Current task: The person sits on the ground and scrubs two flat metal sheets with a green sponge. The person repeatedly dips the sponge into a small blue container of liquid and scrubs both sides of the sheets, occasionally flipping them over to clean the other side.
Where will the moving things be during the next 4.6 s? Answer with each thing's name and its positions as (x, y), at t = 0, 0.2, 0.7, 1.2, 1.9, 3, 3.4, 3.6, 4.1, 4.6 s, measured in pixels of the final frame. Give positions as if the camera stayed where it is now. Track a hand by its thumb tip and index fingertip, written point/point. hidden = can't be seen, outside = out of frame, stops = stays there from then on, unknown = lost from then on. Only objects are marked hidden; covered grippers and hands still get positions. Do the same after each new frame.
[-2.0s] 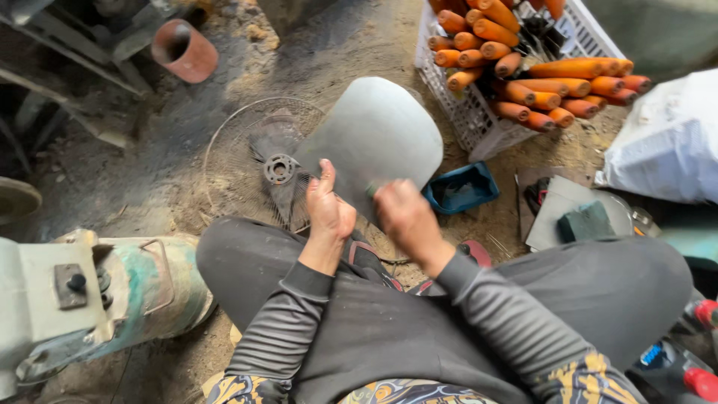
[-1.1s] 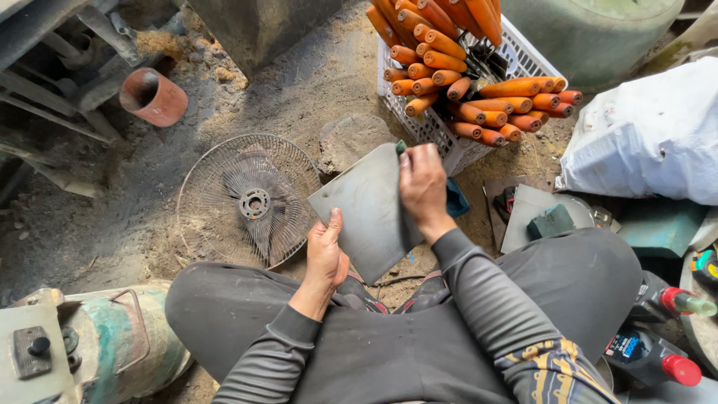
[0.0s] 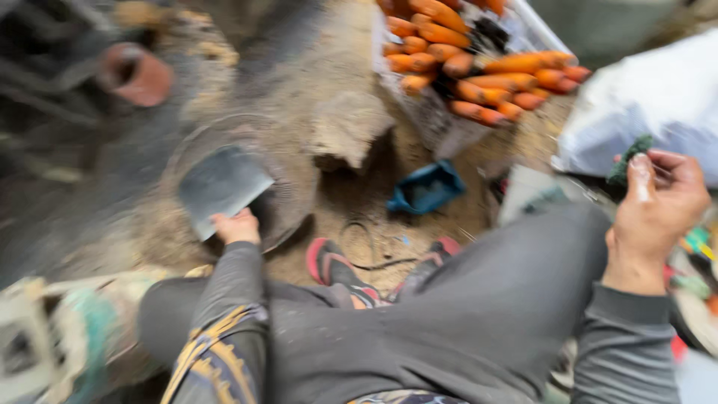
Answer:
flat metal sheet with rounded end: (222, 189) (241, 182) (259, 166) (260, 168) (265, 175) (254, 191) stops
flat metal sheet with rounded end: (538, 193) (538, 193) (538, 193) (567, 215) (676, 244) (323, 180) (332, 188) (331, 185) (359, 169) (367, 171)
small green sponge: (630, 160) (700, 212) (636, 240) (593, 259) (712, 273) hidden hidden hidden (361, 206) (373, 222)
left hand: (199, 211)/(208, 193) (234, 192)/(257, 176) (275, 164)/(291, 178) (283, 170)/(299, 183) (319, 162)/(332, 174) (306, 191)/(304, 180) (313, 186)/(310, 177) (311, 186)/(311, 177) (325, 188)/(340, 175) (341, 195)/(355, 179)
right hand: (632, 156)/(640, 154) (714, 216)/outside (605, 258)/(602, 268) (594, 244)/(592, 249) outside (428, 180)/(429, 185) (425, 194)/(421, 192) (425, 192)/(426, 187) (379, 212)/(371, 198) (391, 227)/(383, 218)

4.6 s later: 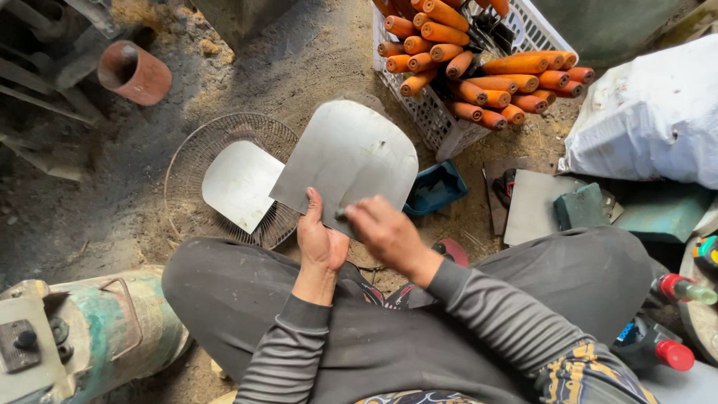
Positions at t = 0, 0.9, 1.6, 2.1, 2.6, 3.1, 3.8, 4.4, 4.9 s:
flat metal sheet with rounded end: (348, 163) (357, 170) (330, 159) (318, 159) (324, 157) (304, 157) (358, 178) (375, 187) (383, 194)
small green sponge: (341, 214) hidden (330, 228) (337, 229) (335, 225) (337, 221) (393, 131) (370, 147) (349, 162)
left hand: (309, 186)/(325, 170) (317, 193)/(336, 177) (288, 188)/(311, 170) (274, 187)/(298, 167) (278, 186)/(302, 167) (261, 191)/(280, 166) (317, 199)/(333, 181) (352, 209)/(347, 186) (364, 218)/(363, 202)
right hand: (360, 220)/(351, 210) (382, 180)/(372, 166) (348, 241)/(337, 229) (359, 235)/(344, 223) (355, 235)/(344, 220) (354, 230)/(346, 217) (399, 145)/(399, 135) (367, 180)/(363, 168) (365, 179)/(359, 166)

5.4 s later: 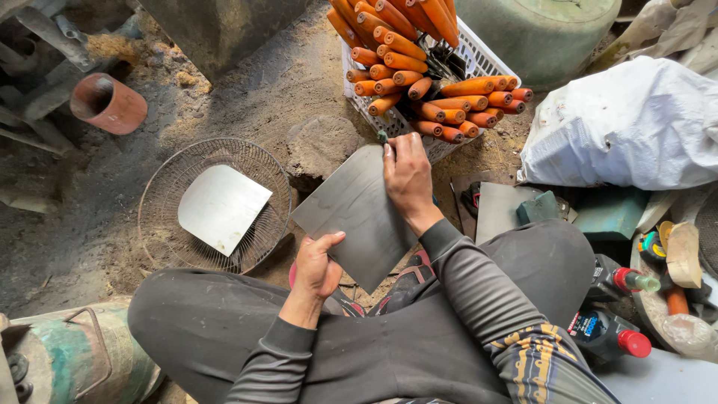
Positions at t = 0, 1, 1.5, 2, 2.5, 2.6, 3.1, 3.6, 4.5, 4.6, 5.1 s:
flat metal sheet with rounded end: (359, 215) (340, 205) (365, 209) (348, 208) (299, 184) (305, 186) (290, 186) (310, 183) (348, 206) (335, 172) (307, 184)
small green sponge: (383, 138) (406, 167) (413, 155) (342, 189) (323, 221) (303, 246) (324, 236) (379, 200) (398, 176) (400, 173) (364, 182)
left hand: (340, 233)/(342, 223) (321, 232)/(314, 205) (246, 221)/(323, 202) (301, 205)/(324, 206) (265, 208)/(279, 192) (269, 209)/(285, 195) (256, 214)/(271, 196) (267, 203)/(281, 186) (305, 222)/(316, 198) (299, 207)/(303, 188) (285, 203)/(286, 193)
right hand: (387, 148)/(391, 145) (404, 173)/(413, 175) (415, 159)/(419, 161) (348, 197)/(350, 194) (333, 232)/(327, 227) (324, 243)/(318, 239) (338, 248)/(334, 242) (364, 192)/(356, 188) (402, 174)/(386, 185) (404, 162)/(390, 175) (366, 186)/(363, 172)

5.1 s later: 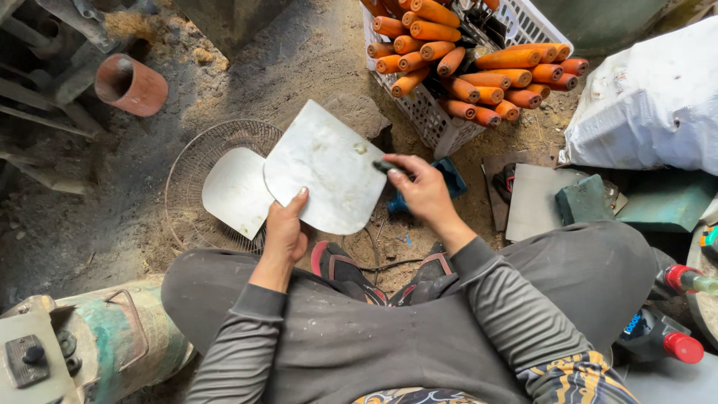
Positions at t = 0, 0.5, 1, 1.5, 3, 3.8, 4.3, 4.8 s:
flat metal sheet with rounded end: (328, 168) (319, 177) (337, 153) (330, 144) (265, 160) (210, 144) (263, 159) (291, 160)
small green sponge: (387, 167) (647, 167) hidden hidden hidden hidden hidden (382, 167)
dark green rectangular block: (583, 200) (583, 200) (648, 223) (343, 211) (347, 135) (344, 199) (344, 199) hidden
left hand: (305, 189)/(306, 178) (285, 194)/(285, 178) (299, 170)/(308, 161) (278, 178)/(302, 159) (238, 197)/(225, 179) (169, 196)/(173, 175) (222, 189)/(225, 174) (246, 189)/(253, 174)
right hand: (390, 172)/(387, 157) (649, 168)/(635, 167) (616, 240)/(663, 220) (369, 256)/(344, 218) (359, 164)/(351, 149) (382, 168)/(393, 168) (408, 192)/(406, 189) (385, 167)/(388, 163)

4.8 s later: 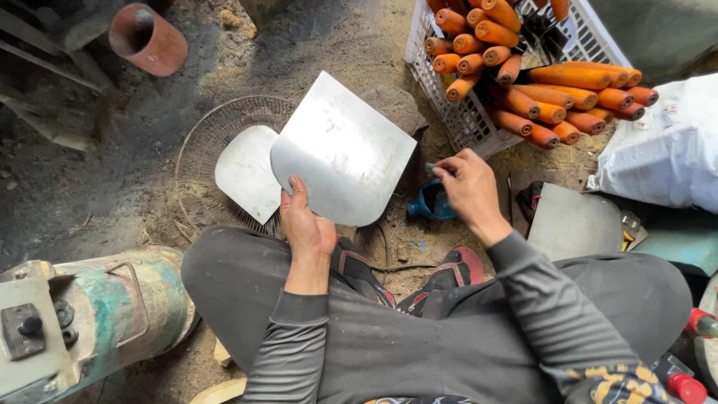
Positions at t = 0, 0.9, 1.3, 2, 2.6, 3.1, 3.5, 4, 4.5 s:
flat metal sheet with rounded end: (342, 150) (388, 179) (385, 169) (391, 190) (394, 187) (397, 195) (395, 192) (386, 188) (362, 174)
small green sponge: (432, 169) (437, 156) (414, 162) (366, 174) (337, 197) (377, 141) (380, 150) (371, 170) (425, 172)
left hand: (292, 177)/(298, 159) (336, 205)/(349, 188) (326, 199)/(339, 185) (329, 206)/(340, 189) (338, 205)/(345, 189) (347, 209)/(351, 194) (347, 208)/(350, 191) (339, 208)/(343, 192) (308, 202)/(311, 182)
right hand: (437, 170)/(439, 166) (434, 159)/(436, 155) (377, 250)/(367, 239) (364, 190)/(362, 179) (353, 201)/(352, 194) (383, 155)/(384, 153) (392, 152)/(396, 152) (375, 176)/(380, 176) (422, 178)/(428, 182)

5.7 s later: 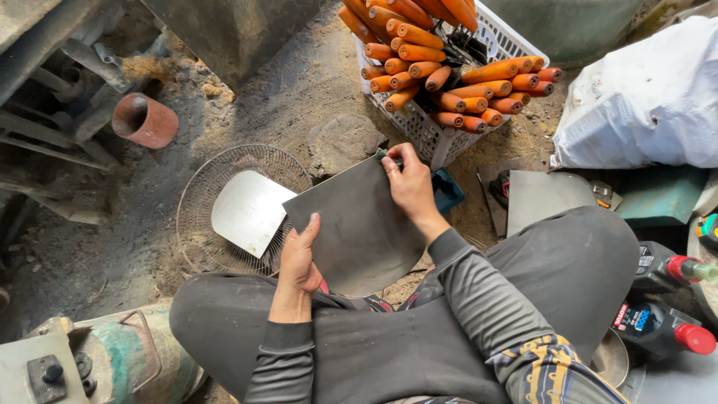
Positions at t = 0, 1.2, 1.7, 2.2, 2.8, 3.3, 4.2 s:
flat metal sheet with rounded end: (359, 224) (312, 195) (304, 196) (334, 218) (217, 215) (246, 219) (253, 208)
small green sponge: (383, 155) (362, 185) (361, 194) (347, 160) (376, 206) (373, 209) (369, 205)
left hand: (316, 215)/(327, 209) (273, 220)/(275, 202) (260, 224)/(263, 203) (292, 224)/(307, 218) (203, 241)/(214, 233) (263, 235)/(279, 211) (249, 231)/(222, 246)
right hand: (385, 160)/(390, 157) (366, 193)/(368, 190) (367, 198)/(370, 194) (352, 168)/(355, 164) (381, 208)/(386, 204) (379, 209)/(384, 207) (375, 205)/(380, 201)

